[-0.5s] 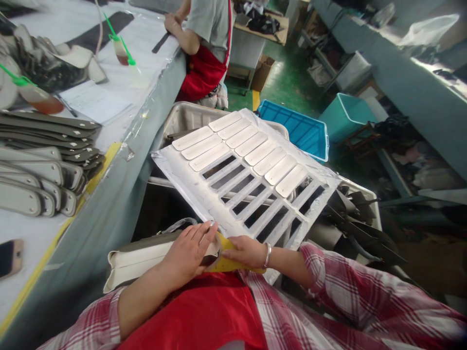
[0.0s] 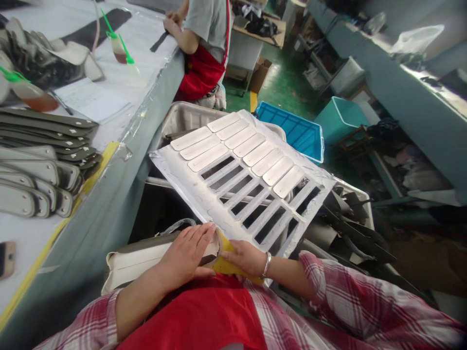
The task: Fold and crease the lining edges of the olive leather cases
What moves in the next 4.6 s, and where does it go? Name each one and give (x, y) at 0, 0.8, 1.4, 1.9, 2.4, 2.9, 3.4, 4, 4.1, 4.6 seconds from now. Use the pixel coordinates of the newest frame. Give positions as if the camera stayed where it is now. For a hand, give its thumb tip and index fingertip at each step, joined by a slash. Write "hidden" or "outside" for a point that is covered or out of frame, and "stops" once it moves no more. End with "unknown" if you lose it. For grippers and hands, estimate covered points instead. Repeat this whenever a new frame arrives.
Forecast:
yellow plastic creasing tool: (231, 261) (226, 257) (241, 271) (233, 286) (254, 256) (241, 242) (233, 236) (241, 229) (243, 230) (237, 210)
left hand: (215, 271)/(215, 227) (213, 263)/(216, 228) (198, 265)/(201, 231) (195, 267)/(203, 233) (214, 260)/(209, 229) (208, 259)/(210, 231) (209, 261)/(210, 234) (211, 262)/(213, 231) stops
right hand: (222, 254)/(225, 257) (214, 244)/(219, 256) (233, 260)/(236, 265) (221, 268)/(222, 281) (247, 249)/(239, 247) (234, 235)/(228, 230) (231, 228)/(226, 225) (232, 226)/(230, 224) (236, 222)/(233, 221) (223, 209)/(221, 209)

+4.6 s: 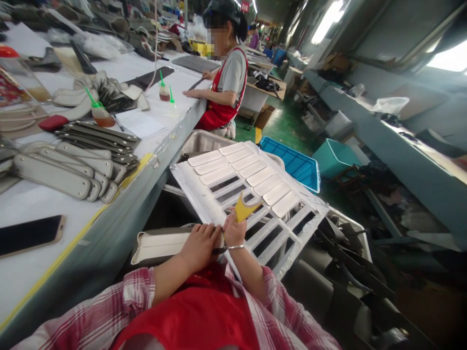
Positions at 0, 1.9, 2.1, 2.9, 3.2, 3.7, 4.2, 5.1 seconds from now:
yellow plastic creasing tool: (242, 213) (141, 216) (142, 217) (151, 214) (146, 215) stops
left hand: (218, 255)/(220, 229) (105, 235)/(147, 233) (119, 234)/(140, 238) (144, 260)/(140, 232) (144, 258)/(138, 229) (145, 262)/(125, 231) (145, 263)/(127, 234) (147, 265)/(125, 236)
right hand: (231, 210)/(229, 212) (111, 234)/(134, 228) (115, 240)/(133, 232) (121, 226)/(143, 221) (115, 232)/(137, 224) (111, 235)/(133, 228) (112, 238)/(133, 230) (113, 239)/(134, 231)

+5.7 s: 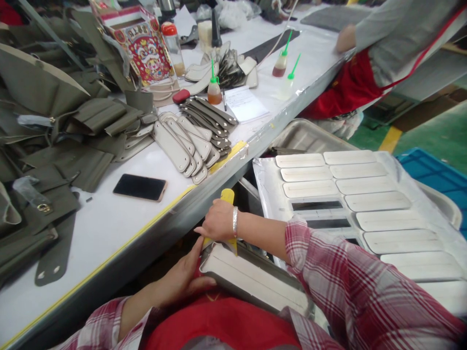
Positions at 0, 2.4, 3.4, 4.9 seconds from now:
yellow plastic creasing tool: (224, 220) (367, 312) (312, 275) (225, 222)
left hand: (210, 280)/(203, 234) (212, 278)/(213, 235) (207, 248)/(218, 236) (204, 230)/(214, 235)
right hand: (194, 233)/(211, 230) (378, 277)/(364, 307) (312, 245)/(311, 270) (198, 231)/(210, 230)

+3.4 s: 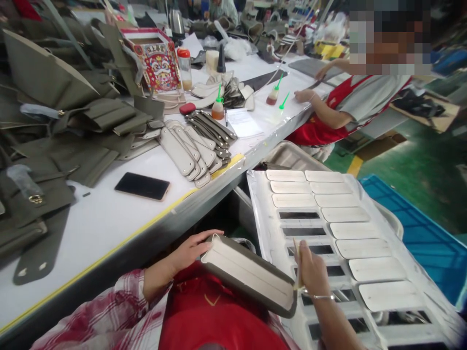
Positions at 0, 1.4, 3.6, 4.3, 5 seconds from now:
yellow plastic creasing tool: (298, 267) (226, 223) (233, 236) (249, 257) (244, 254)
left hand: (212, 243)/(221, 234) (208, 228)/(215, 234) unknown
right hand: (299, 243)/(297, 264) (203, 229)/(212, 230) (207, 222)/(219, 229) (232, 238)/(233, 236) (228, 231)/(237, 234)

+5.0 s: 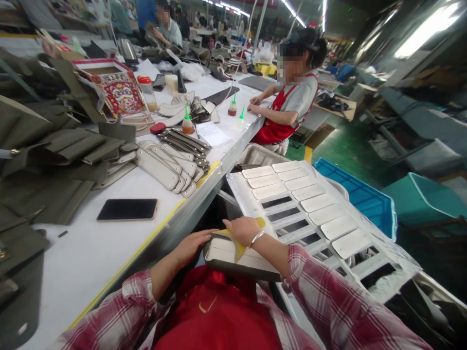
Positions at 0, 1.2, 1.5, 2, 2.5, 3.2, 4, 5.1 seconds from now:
olive leather case with white lining: (242, 258) (251, 260) (247, 262) (253, 268) (255, 267) (248, 263) (251, 247) (257, 253)
yellow plastic creasing tool: (242, 241) (277, 256) (272, 279) (252, 296) (229, 293) (197, 293) hidden (213, 279)
left hand: (211, 235)/(219, 231) (218, 233)/(224, 233) (220, 236)/(222, 235) (208, 237)/(217, 232) (200, 235)/(217, 232) (193, 236)/(215, 232) (210, 230)/(219, 228) (225, 239)/(222, 229)
right hand: (224, 226)/(232, 228) (265, 235)/(262, 241) (268, 270)/(263, 269) (247, 288)/(244, 282) (224, 278)/(221, 280) (199, 279)/(194, 290) unknown

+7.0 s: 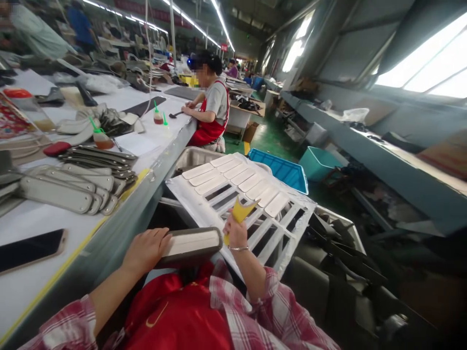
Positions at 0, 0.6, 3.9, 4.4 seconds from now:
olive leather case with white lining: (186, 246) (186, 241) (180, 236) (180, 236)
yellow plastic creasing tool: (237, 217) (231, 214) hidden (238, 239)
olive leather panel with studs: hidden hidden outside (160, 273)
left hand: (169, 238)/(169, 231) (169, 234)/(169, 229) outside unknown

